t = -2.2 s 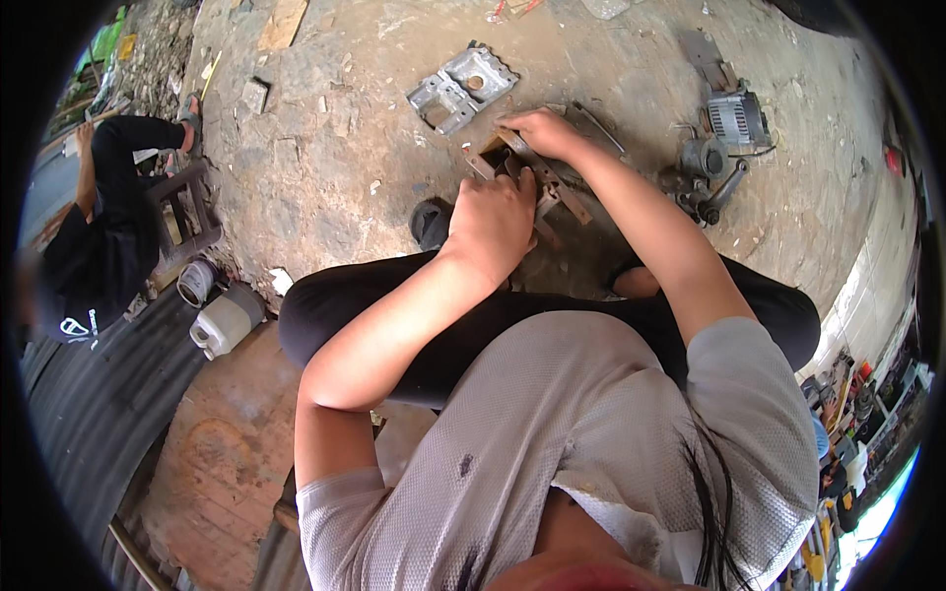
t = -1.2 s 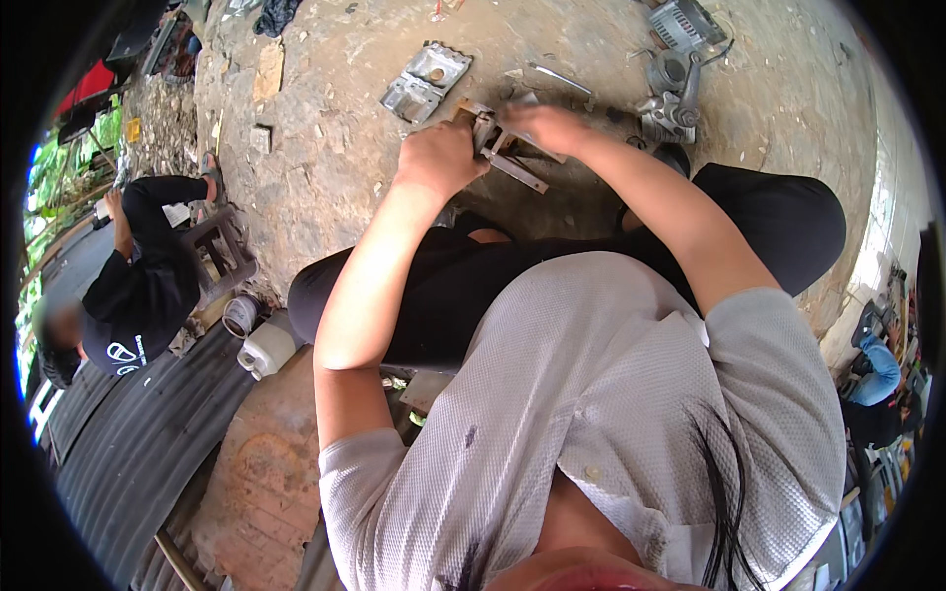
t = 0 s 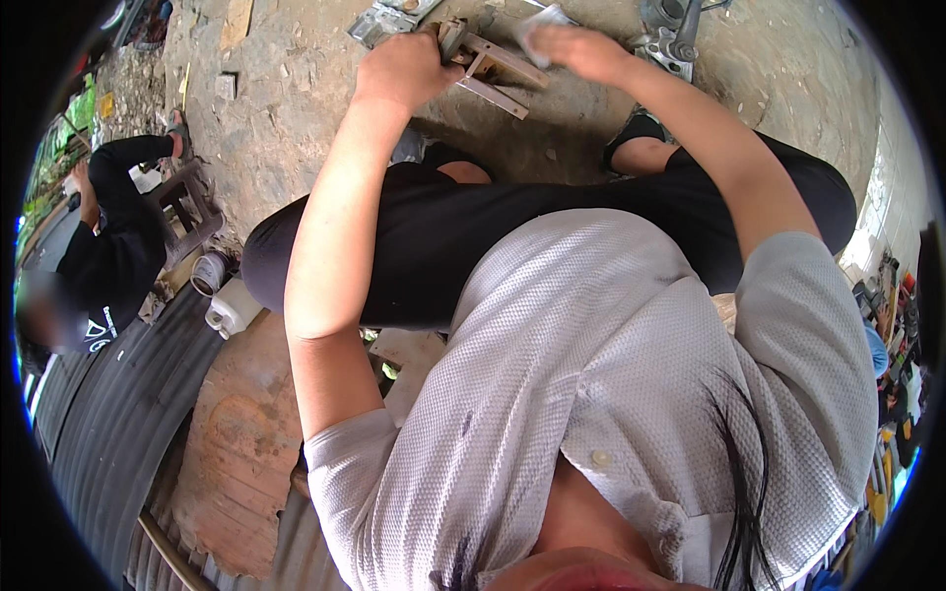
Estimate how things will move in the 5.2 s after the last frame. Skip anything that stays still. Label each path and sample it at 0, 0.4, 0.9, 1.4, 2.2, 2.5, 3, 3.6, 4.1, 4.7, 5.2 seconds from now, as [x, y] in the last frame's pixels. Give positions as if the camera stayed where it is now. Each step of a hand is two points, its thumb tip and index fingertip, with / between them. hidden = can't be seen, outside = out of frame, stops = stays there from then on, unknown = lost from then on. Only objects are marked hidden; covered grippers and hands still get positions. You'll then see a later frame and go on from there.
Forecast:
rusty metal pedal assembly: [476, 62] [473, 63] [470, 58] [449, 53] [434, 51] [436, 45] [420, 45] [421, 47] stops
red sandpaper with white backing: [541, 33] [511, 76] [503, 124] [514, 106] [528, 82] [501, 65] [450, 63] [447, 68] [444, 71] [474, 69] [452, 65]
left hand: [452, 72]/[422, 49] [452, 75]/[425, 49] [453, 71]/[427, 36] [418, 50]/[391, 42] [386, 42]/[363, 46] [381, 42]/[360, 45] [359, 55]/[342, 60] [358, 55]/[339, 60] [354, 60]/[336, 60] [349, 67]/[326, 69] [343, 69]/[323, 69]
right hand: [562, 51]/[528, 46] [539, 83]/[508, 86] [524, 133]/[505, 137] [540, 95]/[516, 108] [525, 72]/[516, 81] [493, 64]/[485, 63] [465, 73]/[445, 65] [446, 75]/[439, 73] [457, 75]/[447, 72] [506, 84]/[477, 72] [488, 80]/[454, 71]

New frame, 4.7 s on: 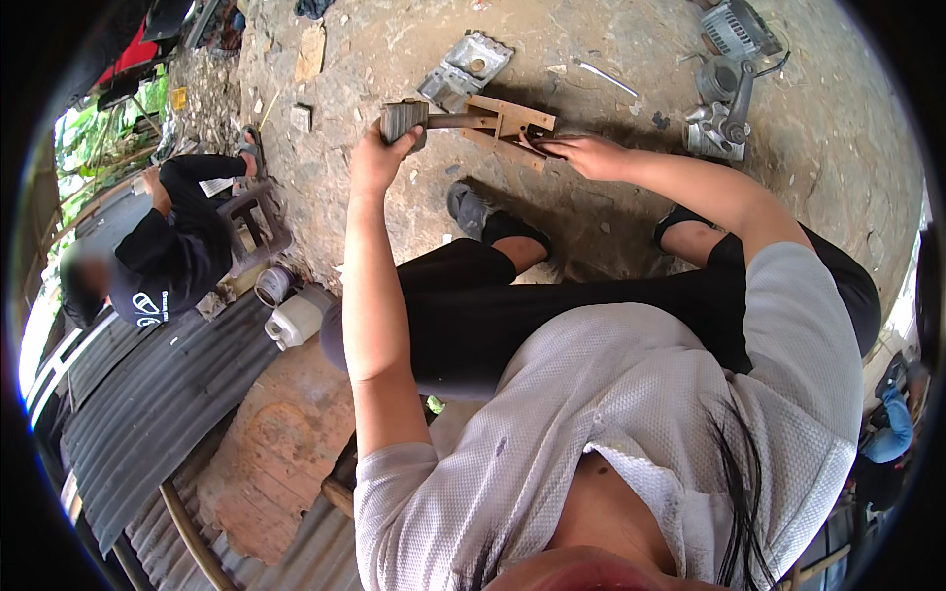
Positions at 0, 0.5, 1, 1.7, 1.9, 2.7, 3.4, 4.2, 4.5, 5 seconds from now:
rusty metal pedal assembly: [485, 123] [485, 123] [511, 125] [514, 122] [506, 126] [484, 127] [486, 123] [507, 129] stops
red sandpaper with white backing: [537, 140] [516, 134] [593, 157] [534, 167] [546, 189] [558, 178] [533, 169] [617, 189] [603, 179] [604, 186]
left hand: [418, 133]/[397, 129] [412, 134]/[394, 129] [427, 127]/[403, 125] [436, 125]/[413, 125] [424, 131]/[402, 134] [434, 133]/[405, 139] [432, 130]/[405, 138] [438, 136]/[411, 145] [438, 137]/[412, 145] [446, 132]/[420, 140]
right hand: [567, 157]/[539, 144] [551, 151]/[518, 141] [613, 170]/[613, 170] [553, 175]/[554, 169] [567, 174]/[565, 172] [566, 169]/[558, 170] [553, 182]/[544, 163] [630, 179]/[623, 179] [608, 171]/[601, 173] [607, 177]/[603, 179]

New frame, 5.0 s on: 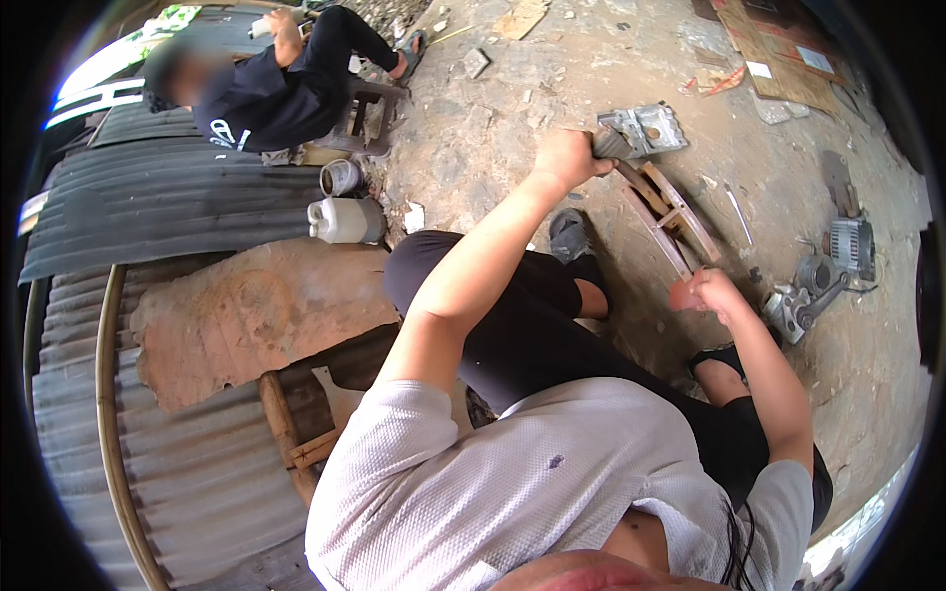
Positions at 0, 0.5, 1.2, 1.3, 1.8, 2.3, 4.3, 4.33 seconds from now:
red sandpaper with white backing: [686, 295] [674, 271] [662, 243] [662, 242] [679, 259] [713, 318] [734, 278] [734, 278]
left hand: [616, 167]/[589, 157] [643, 184]/[615, 168] [621, 168]/[586, 162] [617, 168]/[583, 163] [602, 170]/[571, 164] [607, 173]/[572, 159] [600, 164]/[587, 132] [599, 164]/[585, 131]
right hand: [693, 290]/[689, 289] [692, 281]/[690, 283] [661, 273]/[667, 253] [660, 273]/[666, 256] [672, 287]/[674, 281] [721, 311]/[715, 307] [743, 232]/[746, 232] [741, 233]/[745, 233]

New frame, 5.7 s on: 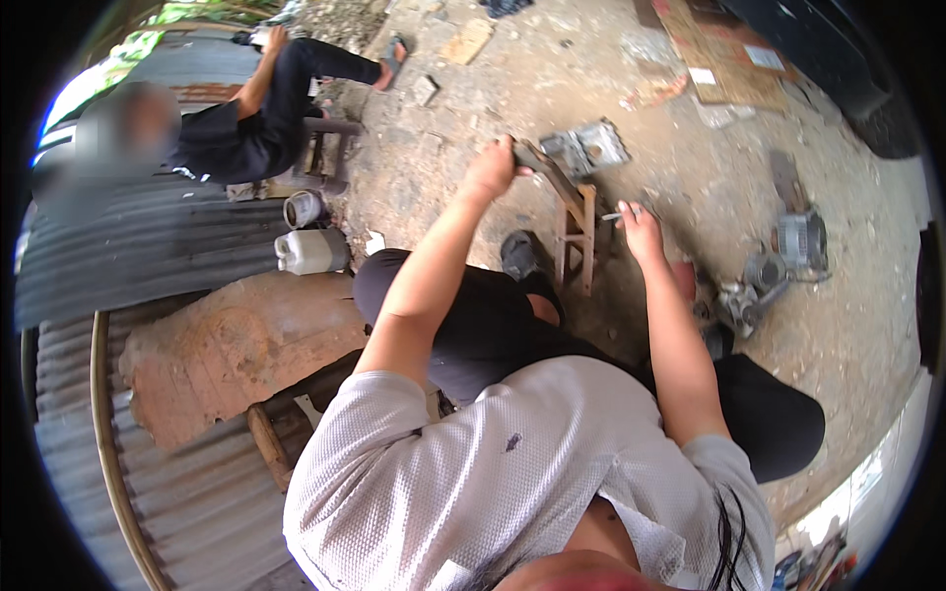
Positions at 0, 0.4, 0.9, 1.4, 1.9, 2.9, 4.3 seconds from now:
rusty metal pedal assembly: [573, 207] [581, 207] [592, 212] [582, 216] [576, 216] [573, 212] [610, 235]
slim silver socket wrench: [618, 214] [632, 222] [645, 220] [639, 220] [642, 204] [649, 217] [651, 227]
left hand: [532, 173]/[505, 145] [541, 165]/[514, 141] [539, 157]/[510, 138] [523, 166]/[496, 143] [519, 167]/[493, 143] [514, 173]/[487, 148] [567, 225]/[545, 208]
right hand: [621, 202]/[621, 212] [626, 206]/[627, 217] [643, 205]/[643, 214] [637, 202]/[629, 209] [642, 184]/[634, 190] [646, 191]/[637, 199] [652, 215]/[637, 216]

